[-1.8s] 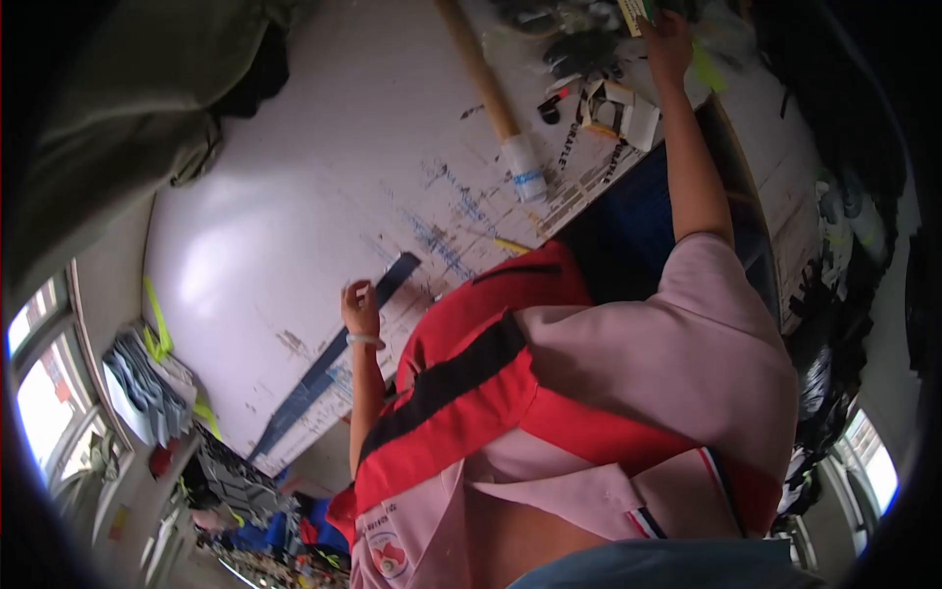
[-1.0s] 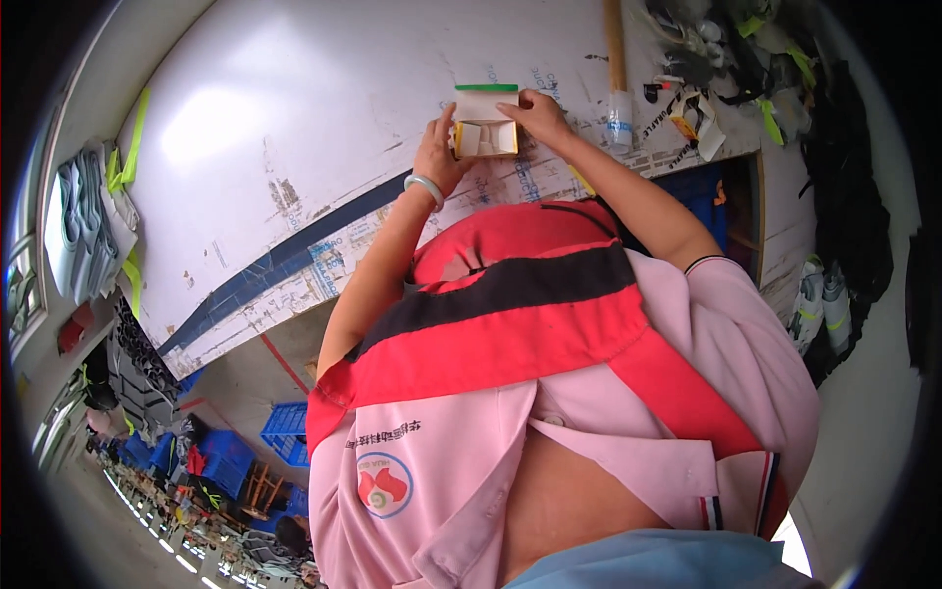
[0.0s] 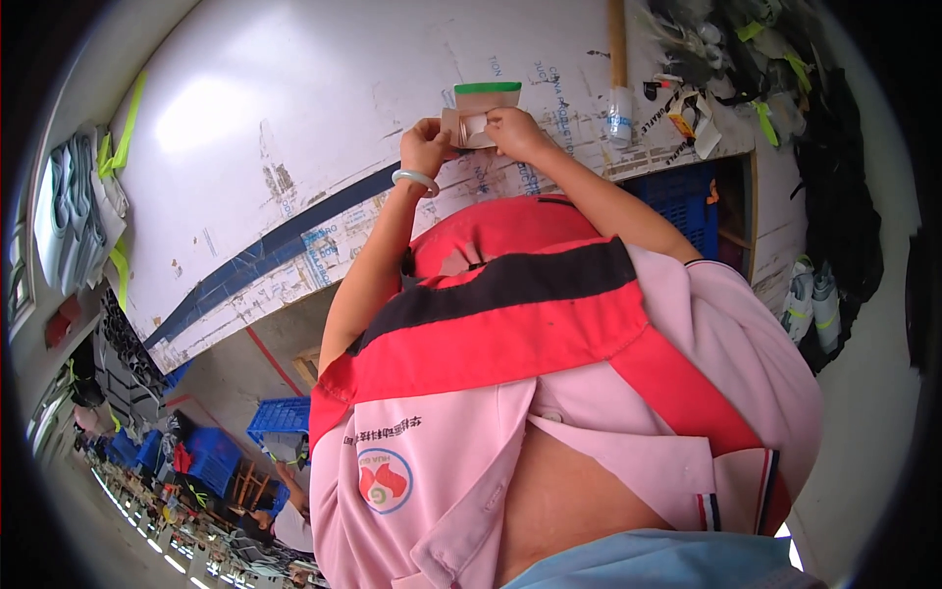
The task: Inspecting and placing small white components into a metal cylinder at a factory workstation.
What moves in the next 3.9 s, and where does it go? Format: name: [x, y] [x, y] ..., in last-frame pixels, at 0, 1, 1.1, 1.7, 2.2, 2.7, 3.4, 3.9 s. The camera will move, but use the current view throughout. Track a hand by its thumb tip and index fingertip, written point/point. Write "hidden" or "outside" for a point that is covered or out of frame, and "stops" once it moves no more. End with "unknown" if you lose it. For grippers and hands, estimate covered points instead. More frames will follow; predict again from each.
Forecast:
small cardboard box with green lid: [481, 118] [472, 124] [471, 123] [465, 114] [463, 113] [459, 113] [467, 118] [469, 123]
white triangular chalk piece: hidden hidden hidden hidden hidden [458, 139] [503, 175] [497, 170]
left hand: [446, 128]/[448, 126] [440, 138]/[426, 111] [440, 139]/[428, 106] [440, 112]/[439, 109] stops
right hand: [484, 130]/[486, 129] [494, 189]/[504, 184] [490, 186]/[496, 184] [458, 131]/[457, 125] [470, 126]/[468, 123] [456, 128]/[463, 126] [510, 166]/[513, 168] [504, 105]/[512, 80]

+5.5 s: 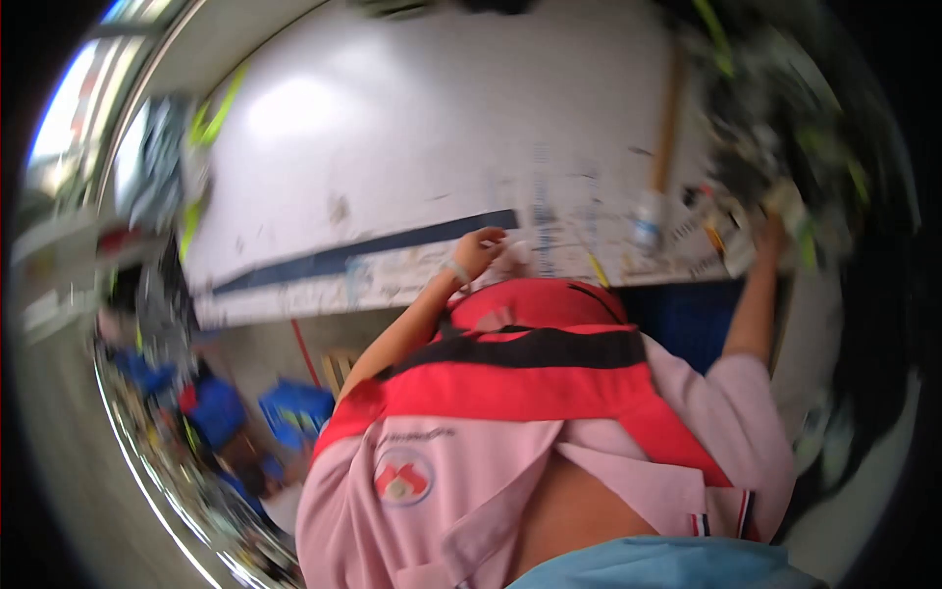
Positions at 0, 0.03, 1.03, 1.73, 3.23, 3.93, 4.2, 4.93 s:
left hand: [501, 246]/[503, 236] [501, 246]/[503, 235] [456, 359]/[459, 356] [476, 379]/[482, 376] [260, 550]/[266, 547] [293, 385]/[292, 381] [344, 374]/[344, 369] [356, 365]/[359, 358]
right hand: [759, 219]/[768, 215] [763, 222]/[772, 215] [378, 281]/[375, 279] [346, 279]/[341, 273] [356, 261]/[346, 254] [334, 289]/[339, 282] [318, 316]/[323, 316] [341, 317]/[344, 318]

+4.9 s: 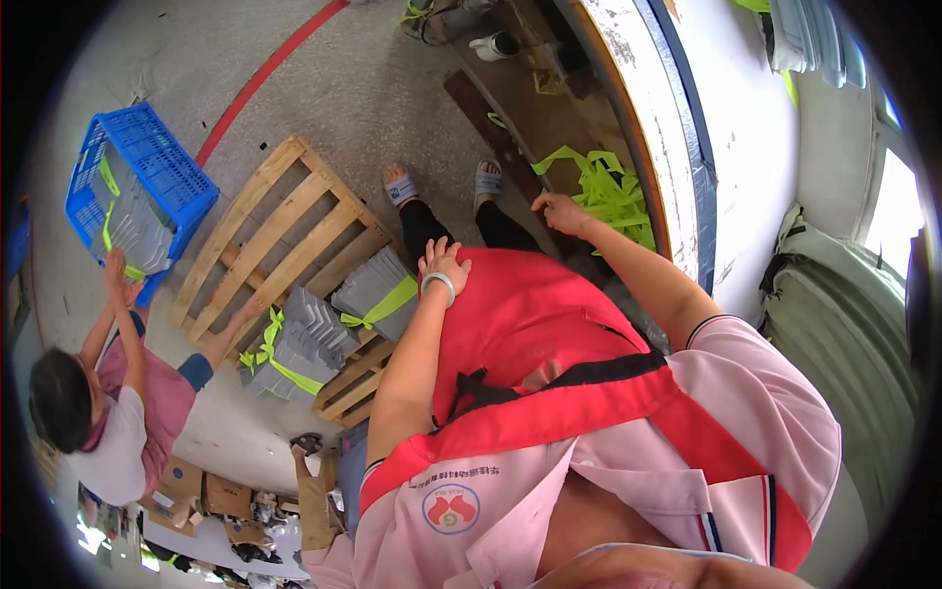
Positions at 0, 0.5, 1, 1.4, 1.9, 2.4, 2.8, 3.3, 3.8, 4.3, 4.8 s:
steel thermos in mesh sleeve: [458, 19] [458, 19] [458, 19] [458, 19] [458, 19] [475, 5] [430, 68] [524, 186] [564, 236] [622, 239] [662, 246]
steel thermos cup lid: [480, 4] [480, 4] [480, 4] [480, 4] [480, 4] outside [436, 53] [566, 152] [637, 246] [716, 212] [701, 221]
white thermos stopper with red button: hidden hidden hidden hidden hidden hidden hidden hidden hidden [646, 218] [676, 235]
left hand: [468, 262]/[456, 245] [450, 250]/[441, 239] [443, 244]/[436, 238] [438, 244]/[433, 240] [461, 85]/[431, 58] [488, 20]/outside [454, 85]/[427, 64] [549, 215]/[524, 141] [569, 284]/[574, 190] [623, 275]/[624, 205] [647, 275]/[658, 229]
right hand: [545, 214]/[538, 214] [505, 203]/[504, 204] [503, 183]/[503, 188] [495, 157]/[491, 152] [484, 175]/[483, 168] [505, 173]/[503, 168] [495, 110]/[506, 82] [535, 148]/[541, 135] [624, 272]/[614, 194] [691, 217]/[718, 190] [689, 231]/[719, 206]

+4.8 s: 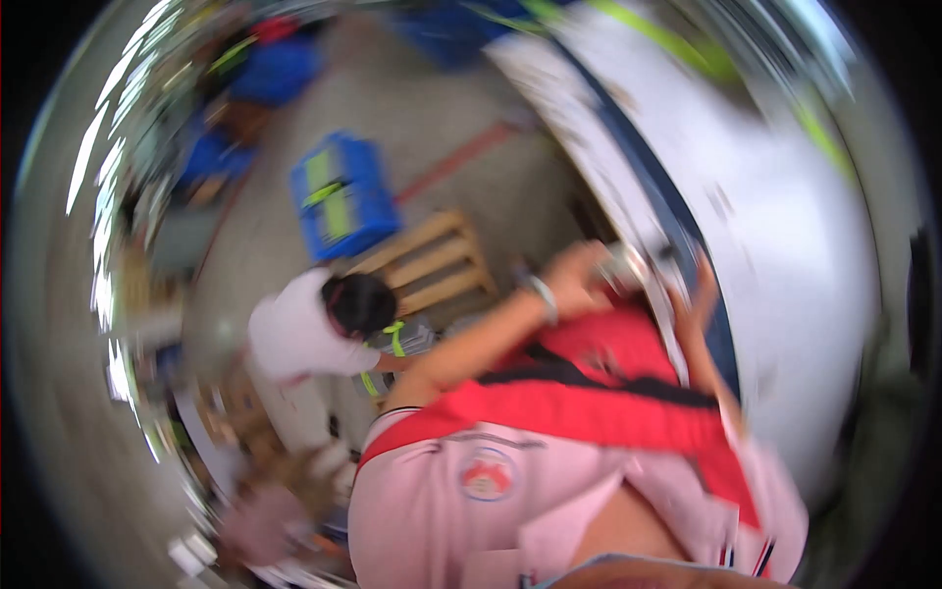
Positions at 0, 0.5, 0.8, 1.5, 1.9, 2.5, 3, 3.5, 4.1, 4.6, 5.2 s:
steel thermos in mesh sleeve: [612, 271] [534, 314] [512, 364] [535, 359] [553, 346] [578, 337] [611, 319] [633, 297] [625, 274] stops
white thermos stopper with red button: [630, 265] [540, 287] [511, 340] [537, 346] [554, 334] [586, 335] [642, 306] [669, 285] [697, 244] [692, 249] [688, 253]
left hand: [604, 299]/[606, 255] [554, 329]/[519, 293] [534, 375]/[497, 348] [552, 373]/[519, 342] [572, 366]/[544, 322] [594, 363]/[566, 313] [618, 346]/[612, 297] [640, 321]/[637, 266] [630, 300]/[623, 257] stops
right hand: [666, 276]/[697, 251] [602, 293]/[597, 291] [587, 319]/[583, 318] [526, 344]/[544, 334] [543, 342]/[555, 320] [593, 355]/[568, 319] [631, 330]/[628, 292] [672, 303]/[655, 277] [694, 263]/[692, 229] [688, 265]/[688, 232] [685, 270]/[684, 235]

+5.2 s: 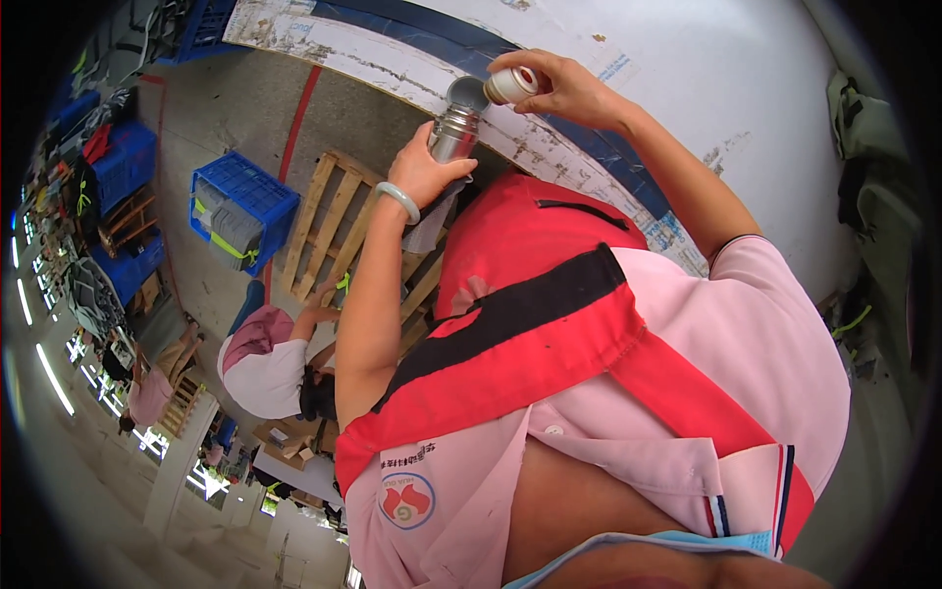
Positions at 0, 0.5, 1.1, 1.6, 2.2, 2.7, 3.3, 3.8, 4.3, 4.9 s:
steel thermos in mesh sleeve: [450, 140] [449, 137] [428, 211] [320, 276] [283, 467] [280, 464] [286, 316] [319, 233] [355, 165] [358, 76]
white thermos stopper with red button: [511, 85] [510, 85] [410, 197] [255, 333] [208, 517] [197, 517] [219, 336] [260, 262] [338, 164] [331, 73]
left hand: [474, 165]/[442, 127] [473, 162]/[443, 120] [457, 256]/[446, 177] [353, 301]/[268, 255] [274, 503]/[255, 470] [234, 497]/[226, 451] [278, 342]/[254, 292] [339, 252]/[299, 208] [393, 183]/[353, 146] [396, 90]/[361, 50]
right hand: [519, 105]/[492, 69] [513, 108]/[490, 68] [473, 179]/[389, 191] [314, 319]/[246, 298] [246, 500]/[223, 506] [178, 526]/[180, 496] [214, 330]/[217, 322] [281, 270]/[253, 240] [326, 156]/[350, 116] [347, 85]/[315, 58]

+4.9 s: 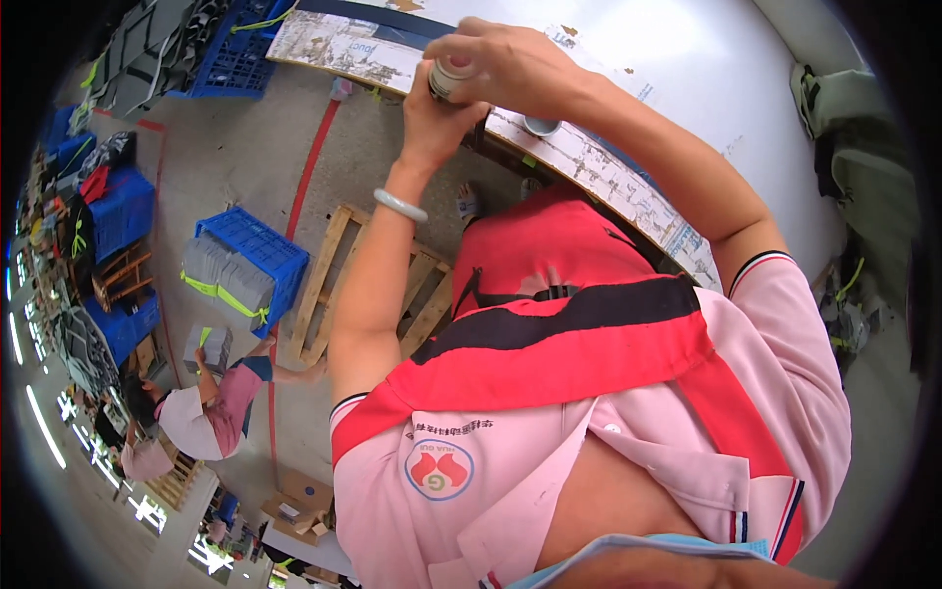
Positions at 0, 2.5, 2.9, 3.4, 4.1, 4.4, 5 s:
steel thermos in mesh sleeve: [446, 88] [453, 66] stops
steel thermos cup lid: [540, 125] [540, 125] [540, 125] [514, 112] [597, 153] [640, 198] [624, 235]
white thermos stopper with red button: [456, 66] [444, 39] stops

